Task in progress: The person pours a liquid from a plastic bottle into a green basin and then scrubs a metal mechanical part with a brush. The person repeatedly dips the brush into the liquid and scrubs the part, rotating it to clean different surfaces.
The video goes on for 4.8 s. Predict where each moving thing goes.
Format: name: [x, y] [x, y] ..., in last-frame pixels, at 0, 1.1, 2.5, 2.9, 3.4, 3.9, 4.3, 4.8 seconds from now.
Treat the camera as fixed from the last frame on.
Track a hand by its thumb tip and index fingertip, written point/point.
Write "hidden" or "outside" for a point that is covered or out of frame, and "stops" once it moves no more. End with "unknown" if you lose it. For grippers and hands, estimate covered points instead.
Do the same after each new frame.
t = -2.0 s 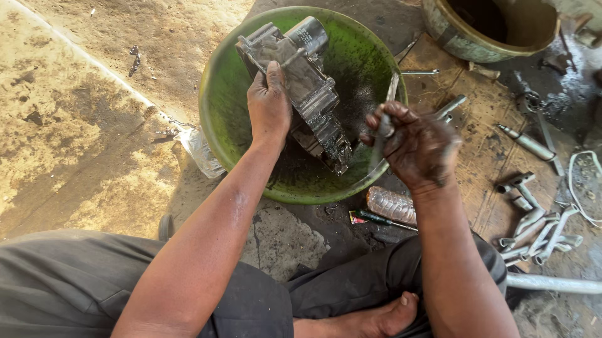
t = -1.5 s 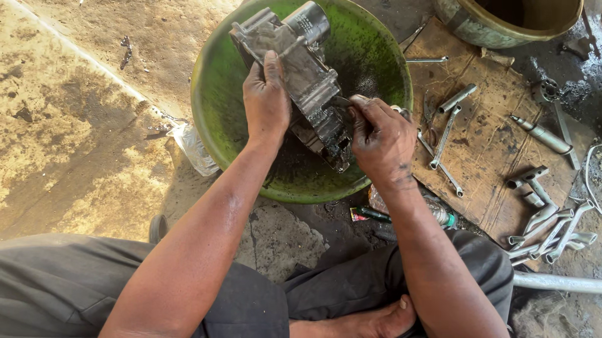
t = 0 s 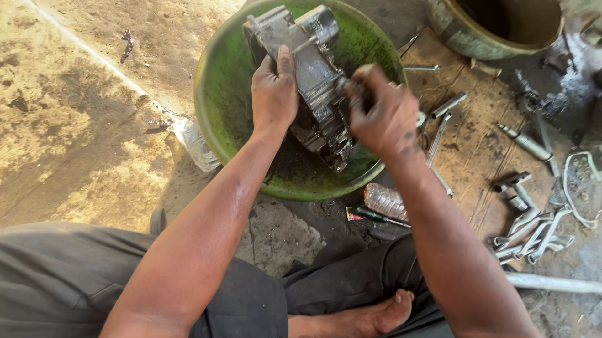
metal engine casing with oil filter: [306, 80] [303, 79] [314, 90] [310, 72] [310, 73] [304, 72] [305, 67] [300, 74]
left hand: [285, 50]/[296, 60] [284, 49]/[294, 57] [286, 52]/[291, 50] [290, 39]/[288, 44] [291, 42]/[298, 59] [335, 68]/[253, 60] [319, 57]/[250, 61] [313, 53]/[251, 61]
right hand: [354, 87]/[356, 87] [329, 104]/[334, 104] unknown

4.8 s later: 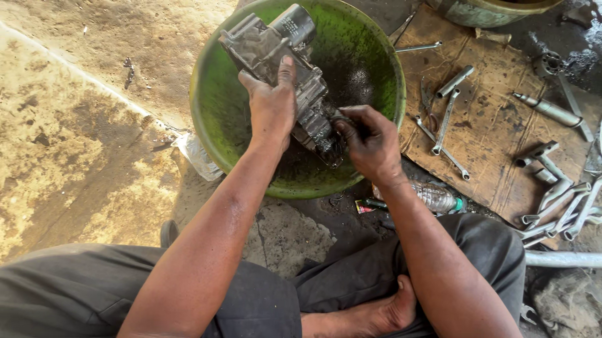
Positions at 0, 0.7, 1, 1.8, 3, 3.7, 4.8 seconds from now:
left hand: [290, 57]/[237, 74] [285, 57]/[234, 72] [284, 58]/[233, 71] [284, 54]/[231, 67] [289, 54]/[239, 51] [290, 55]/[249, 52] [276, 52]/[238, 54]
right hand: [336, 127]/[336, 116] [328, 137]/[321, 128] [329, 134]/[318, 129] [341, 140]/[315, 130] [324, 130]/[317, 117] [307, 117]/[310, 110] [345, 115]/[348, 97]

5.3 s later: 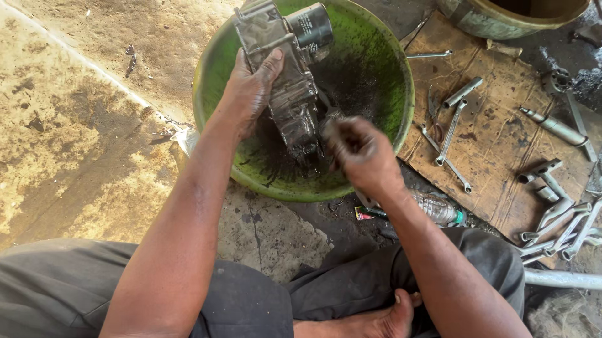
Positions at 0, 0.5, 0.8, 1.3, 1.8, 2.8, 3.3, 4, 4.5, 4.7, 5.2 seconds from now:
metal engine casing with oil filter: [286, 80] [277, 78] [274, 78] [275, 80] [282, 86] [283, 88] [282, 90] [275, 86] [262, 84] [243, 74] [269, 82]
flat metal scraper blade: [350, 177] [362, 126] [354, 124] [351, 133] [333, 128] [342, 144] [340, 141] [335, 163] [307, 155] stops
dirty paintbrush: [329, 109] [329, 109] [329, 109] [329, 109] [329, 109] [329, 109] [329, 109] [329, 109] [329, 109] [322, 82] hidden
left hand: [283, 54]/[248, 47] [267, 55]/[253, 39] [267, 53]/[258, 40] [267, 51]/[261, 41] [276, 56]/[264, 46] [281, 60]/[256, 47] [278, 59]/[261, 49] [273, 54]/[260, 46] [239, 40]/[241, 31] [213, 24]/[226, 19] [243, 43]/[249, 30]
right hand: [333, 145]/[332, 129] [313, 130]/[309, 122] [309, 128]/[309, 125] [312, 134]/[311, 129] [314, 123]/[312, 115] [316, 138]/[315, 135] [318, 132]/[316, 124] [309, 176]/[306, 176] [332, 133]/[341, 115] [319, 126]/[323, 113] [343, 119]/[345, 98]

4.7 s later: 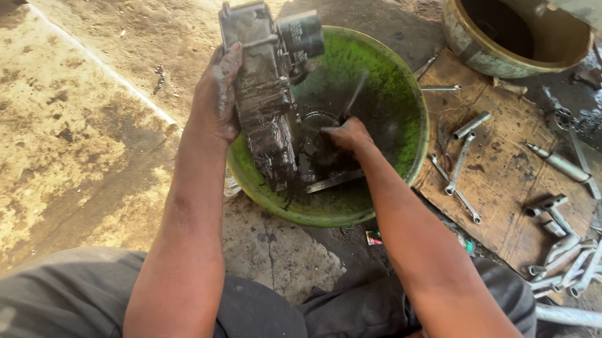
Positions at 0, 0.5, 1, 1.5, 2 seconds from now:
metal engine casing with oil filter: [263, 92] [286, 100] [295, 100] [313, 96] [320, 95]
dirty paintbrush: [349, 108] [361, 147] hidden hidden hidden
left hand: [241, 46]/[251, 41] [265, 63]/[270, 51] [270, 63]/[276, 58] [302, 67]/[303, 63] [316, 72]/[316, 67]
right hand: [327, 142]/[331, 129] [354, 138]/[357, 118] [351, 174]/[342, 145] [355, 164]/[347, 135] [348, 158]/[338, 130]

